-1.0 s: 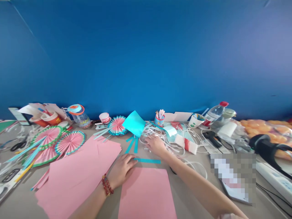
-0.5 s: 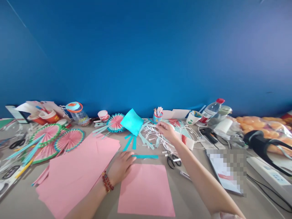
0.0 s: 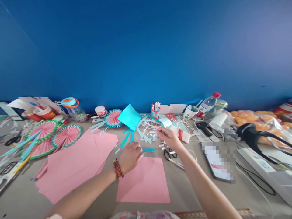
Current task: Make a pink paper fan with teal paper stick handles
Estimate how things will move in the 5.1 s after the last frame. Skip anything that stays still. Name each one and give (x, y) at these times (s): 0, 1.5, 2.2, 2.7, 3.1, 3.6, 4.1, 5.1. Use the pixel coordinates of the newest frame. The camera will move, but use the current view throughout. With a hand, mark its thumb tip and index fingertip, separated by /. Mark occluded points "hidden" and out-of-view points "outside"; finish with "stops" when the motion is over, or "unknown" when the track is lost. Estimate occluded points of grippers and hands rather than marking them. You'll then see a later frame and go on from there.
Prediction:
white double-sided tape roll: (156, 135) (145, 147) (145, 150) (144, 152) (142, 145) (137, 142) (141, 139) (139, 139)
left hand: (141, 155)/(141, 155) (143, 158)/(142, 161) (140, 158)/(140, 162) (136, 145)/(141, 140) (134, 137)/(139, 133) (130, 135)/(134, 133) (139, 144)/(137, 145) (134, 143)/(136, 143)
right hand: (157, 132)/(157, 135) (145, 156)/(144, 157) (150, 151)/(151, 145) (150, 149)/(149, 148) (149, 151)/(146, 140) (143, 150)/(138, 143) (145, 142)/(145, 140) (140, 147)/(139, 151)

